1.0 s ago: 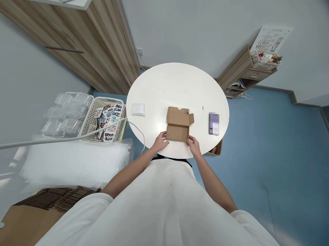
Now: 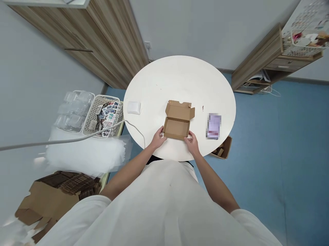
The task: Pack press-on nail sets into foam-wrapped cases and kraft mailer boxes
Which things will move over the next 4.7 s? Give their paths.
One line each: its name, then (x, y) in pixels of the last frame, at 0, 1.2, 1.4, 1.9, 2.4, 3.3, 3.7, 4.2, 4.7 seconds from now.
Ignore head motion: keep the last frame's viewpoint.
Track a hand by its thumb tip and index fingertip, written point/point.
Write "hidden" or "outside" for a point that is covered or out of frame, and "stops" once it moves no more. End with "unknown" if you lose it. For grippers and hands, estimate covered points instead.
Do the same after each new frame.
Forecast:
white foam-wrapped case: (134, 107) (133, 107) (134, 108) (137, 115) (168, 121) (176, 127) stops
left hand: (166, 138)/(164, 126) (133, 111)/(130, 106) (134, 112)/(133, 106) (134, 117)/(135, 113) (163, 124)/(163, 117) (172, 136)/(173, 128) (169, 130)/(168, 121) (171, 129)/(166, 121) (171, 132)/(166, 117)
right hand: (185, 138)/(189, 131) (138, 110)/(144, 109) (138, 110)/(143, 108) (143, 117)/(145, 114) (173, 125)/(175, 121) (179, 131)/(179, 128) (186, 131)/(188, 128) (190, 132)/(195, 128) (186, 132)/(190, 121)

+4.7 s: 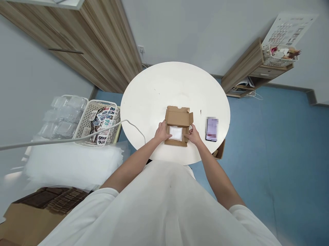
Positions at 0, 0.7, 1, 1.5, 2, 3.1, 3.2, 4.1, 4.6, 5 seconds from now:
kraft mailer box: (177, 127) (176, 131) (176, 132) (177, 133) (176, 134) (176, 134) (177, 133) (178, 126) stops
left hand: (172, 136)/(166, 121) (170, 133)/(166, 123) (169, 134)/(167, 127) (161, 129)/(168, 128) (167, 132)/(164, 127) (169, 137)/(167, 127) (169, 135)/(168, 125) (172, 127)/(167, 122) stops
right hand: (186, 135)/(189, 124) (185, 133)/(186, 125) (186, 133)/(188, 123) (189, 137)/(188, 127) (188, 139)/(187, 129) (186, 140)/(186, 129) (186, 138)/(185, 129) (191, 125)/(189, 123) (193, 127)/(189, 124) (192, 129)/(190, 124)

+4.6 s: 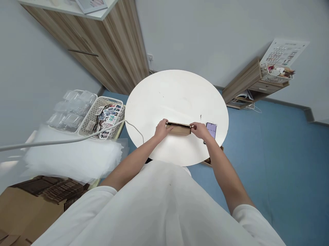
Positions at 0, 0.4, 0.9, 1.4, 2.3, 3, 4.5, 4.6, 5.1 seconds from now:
kraft mailer box: (179, 129) (179, 128) (177, 128) (177, 127) (176, 128) (176, 127) (175, 136) (175, 136) (190, 143)
left hand: (172, 127)/(169, 123) (170, 127)/(168, 123) (168, 126)/(167, 123) (166, 127)/(166, 123) (163, 129)/(163, 130) (165, 124)/(165, 124) (164, 140)/(166, 138) (164, 140)/(166, 139) (179, 146)/(179, 140)
right hand: (193, 129)/(189, 126) (191, 131)/(190, 127) (190, 129)/(189, 124) (190, 130)/(188, 125) (190, 130)/(187, 125) (187, 131)/(187, 125) (182, 146)/(184, 140) (182, 146)/(184, 140) (199, 156)/(201, 149)

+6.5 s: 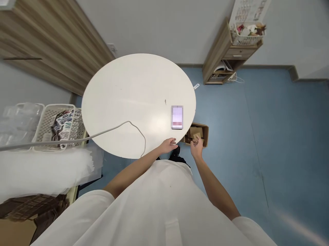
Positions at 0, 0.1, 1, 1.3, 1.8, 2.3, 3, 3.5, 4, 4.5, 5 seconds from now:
card of teal press-on nails: hidden hidden hidden hidden (66, 128) (74, 128) (62, 124) (88, 121) (115, 128) (119, 130) (120, 126)
left hand: (178, 147)/(176, 140) (167, 145)/(166, 139) (90, 153)/(88, 150) (74, 150)/(72, 148) (70, 134)/(70, 131) (79, 132)/(77, 130) (66, 130)/(60, 125) (83, 126)/(84, 119) (109, 130)/(112, 132) (114, 127)/(117, 129) (114, 129)/(116, 128)
right hand: (192, 141)/(196, 135) (185, 139)/(188, 133) (102, 137)/(104, 136) (83, 138)/(83, 137) (72, 130)/(70, 126) (75, 127)/(74, 123) (62, 125)/(65, 118) (90, 118)/(92, 114) (121, 126)/(124, 121) (119, 125)/(117, 126) (125, 126)/(129, 125)

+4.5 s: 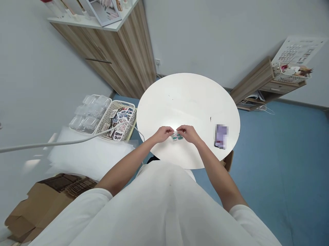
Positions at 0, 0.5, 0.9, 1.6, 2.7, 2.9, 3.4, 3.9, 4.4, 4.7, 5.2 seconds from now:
card of teal press-on nails: (177, 136) (177, 133) (174, 135) (162, 131) (147, 127) (147, 127) (147, 122) (147, 119) stops
left hand: (174, 132)/(174, 134) (172, 134)/(171, 133) (171, 132)/(170, 133) (161, 136)/(161, 127) (145, 132)/(146, 126) (144, 133)/(145, 127) (144, 133)/(145, 126) (144, 130)/(145, 123) (144, 131)/(145, 123) (144, 136)/(142, 127) (127, 153)/(123, 147)
right hand: (179, 132)/(177, 132) (184, 134)/(184, 133) (179, 142)/(180, 131) (166, 139)/(166, 129) (151, 134)/(150, 127) (150, 134)/(151, 128) (146, 134)/(148, 129) (147, 131)/(148, 126) (147, 132)/(149, 126) (150, 137)/(149, 129) (142, 150)/(138, 149)

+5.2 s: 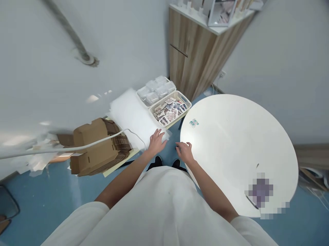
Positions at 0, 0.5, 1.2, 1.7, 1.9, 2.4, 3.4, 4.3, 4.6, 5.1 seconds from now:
clear plastic case: hidden hidden (151, 98) (151, 99) (151, 98) (154, 116) (217, 165) (219, 163) (219, 161) (222, 160)
left hand: (166, 141)/(165, 134) (144, 127)/(144, 121) (148, 100)/(148, 100) (149, 101)/(150, 101) (149, 102)/(148, 101) (150, 119)/(149, 116) (212, 164)/(212, 161) (217, 158)/(216, 155) (217, 160)/(219, 152) (218, 166)/(220, 152)
right hand: (178, 148)/(174, 144) (159, 124)/(159, 122) (156, 102)/(158, 98) (155, 104)/(156, 99) (155, 104)/(155, 100) (156, 124)/(157, 119) (217, 170)/(218, 171) (225, 172)/(228, 169) (225, 168)/(227, 167) (226, 167)/(228, 163)

